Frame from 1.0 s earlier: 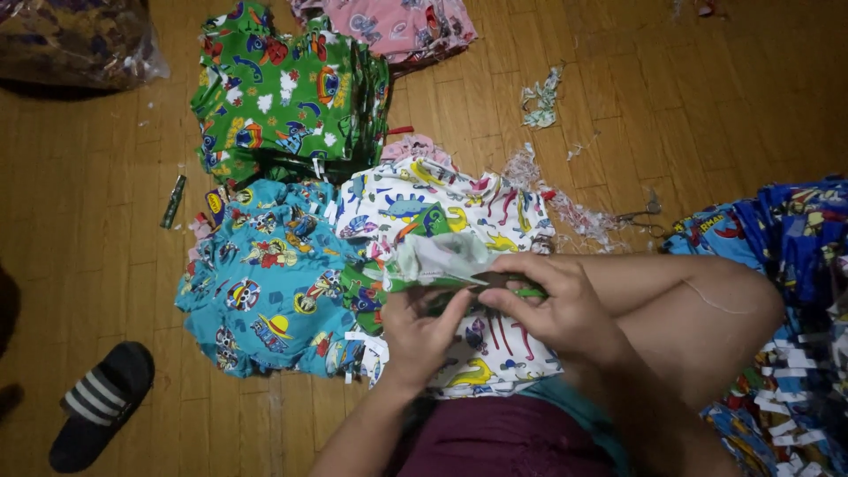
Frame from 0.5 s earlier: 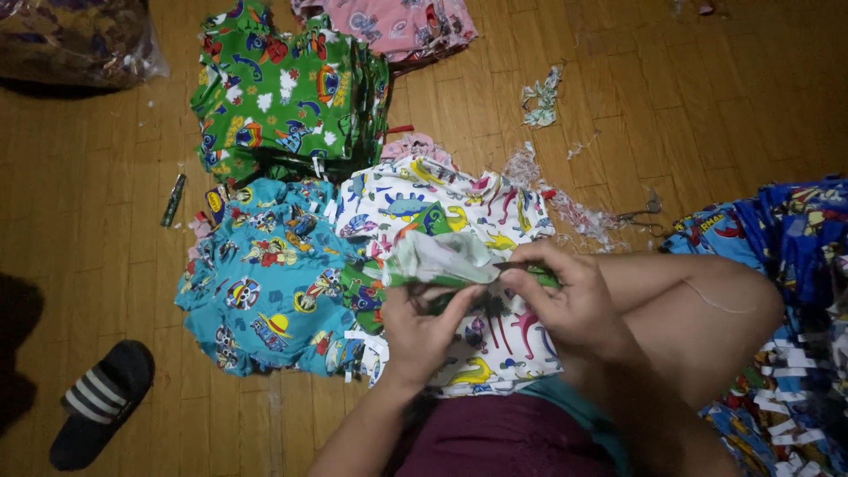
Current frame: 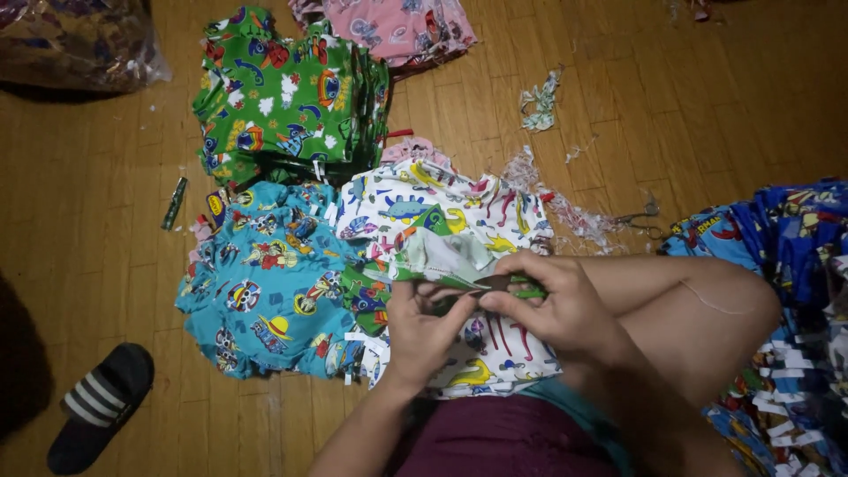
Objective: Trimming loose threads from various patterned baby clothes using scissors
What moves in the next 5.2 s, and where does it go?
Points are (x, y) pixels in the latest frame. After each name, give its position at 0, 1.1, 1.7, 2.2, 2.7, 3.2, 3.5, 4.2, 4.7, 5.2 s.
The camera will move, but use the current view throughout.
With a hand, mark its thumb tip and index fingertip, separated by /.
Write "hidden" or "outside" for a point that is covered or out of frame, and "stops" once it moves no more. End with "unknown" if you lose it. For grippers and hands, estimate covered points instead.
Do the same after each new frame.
green-handled thread snips: (510, 286) (517, 279) (576, 305) (533, 285) (510, 286) (517, 279) (513, 285) (513, 285) (526, 290) (540, 294)
left hand: (473, 302)/(440, 280) (486, 294)/(455, 283) (435, 297)/(391, 248) (467, 298)/(426, 259) (468, 299)/(440, 273) (477, 295)/(440, 262) (477, 296)/(441, 270) (482, 299)/(451, 278) (490, 302)/(447, 266) (467, 288)/(412, 237)
right hand: (487, 305)/(491, 284) (498, 285)/(499, 277) (525, 318)/(526, 309) (506, 310)/(511, 270) (484, 306)/(490, 280) (497, 289)/(500, 287) (495, 298)/(496, 285) (483, 300)/(492, 282) (497, 313)/(499, 286) (507, 309)/(508, 296)

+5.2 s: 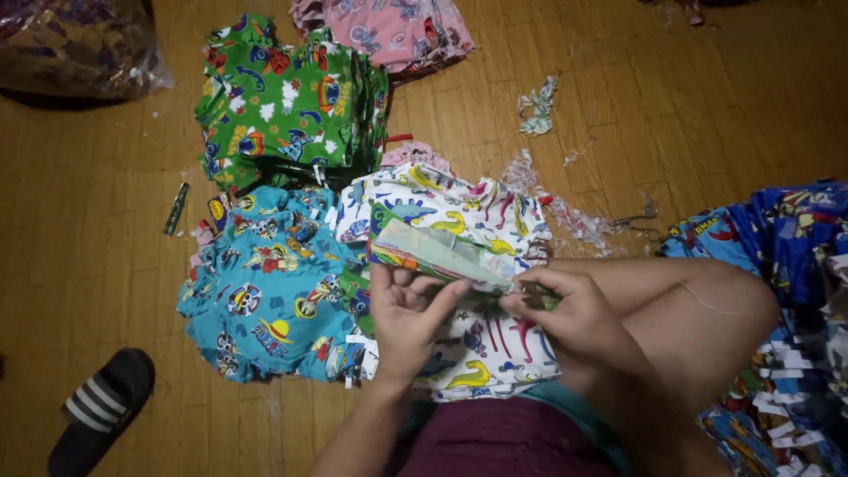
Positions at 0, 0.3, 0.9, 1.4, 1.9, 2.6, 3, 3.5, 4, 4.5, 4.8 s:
green cartoon-print baby shirt: (427, 260) (420, 258) (420, 261) (417, 262) (413, 268) (406, 313) (398, 313) (436, 165) (483, 249) (448, 312) (451, 305)
green-handled thread snips: (539, 295) (531, 284) (511, 289) (512, 285) (511, 283) (512, 291) (466, 326) (710, 113) (634, 210) (590, 266) (564, 253)
left hand: (466, 290)/(412, 239) (475, 294)/(424, 250) (477, 297)/(433, 273) (476, 298)/(431, 267) (478, 302)/(436, 272) (350, 393)/(356, 377) (372, 397)/(345, 311) (189, 192)/(154, 119) (302, 351)/(295, 353) (329, 269)/(328, 260) (357, 237)/(354, 237)
right hand: (507, 311)/(508, 298) (504, 304)/(501, 272) (491, 308)/(491, 282) (493, 302)/(494, 281) (493, 292)/(491, 283) (513, 323)/(488, 300) (467, 343)/(455, 321) (748, 83)/(748, 66) (688, 258)/(689, 249) (566, 266)/(567, 269) (544, 234)/(544, 234)

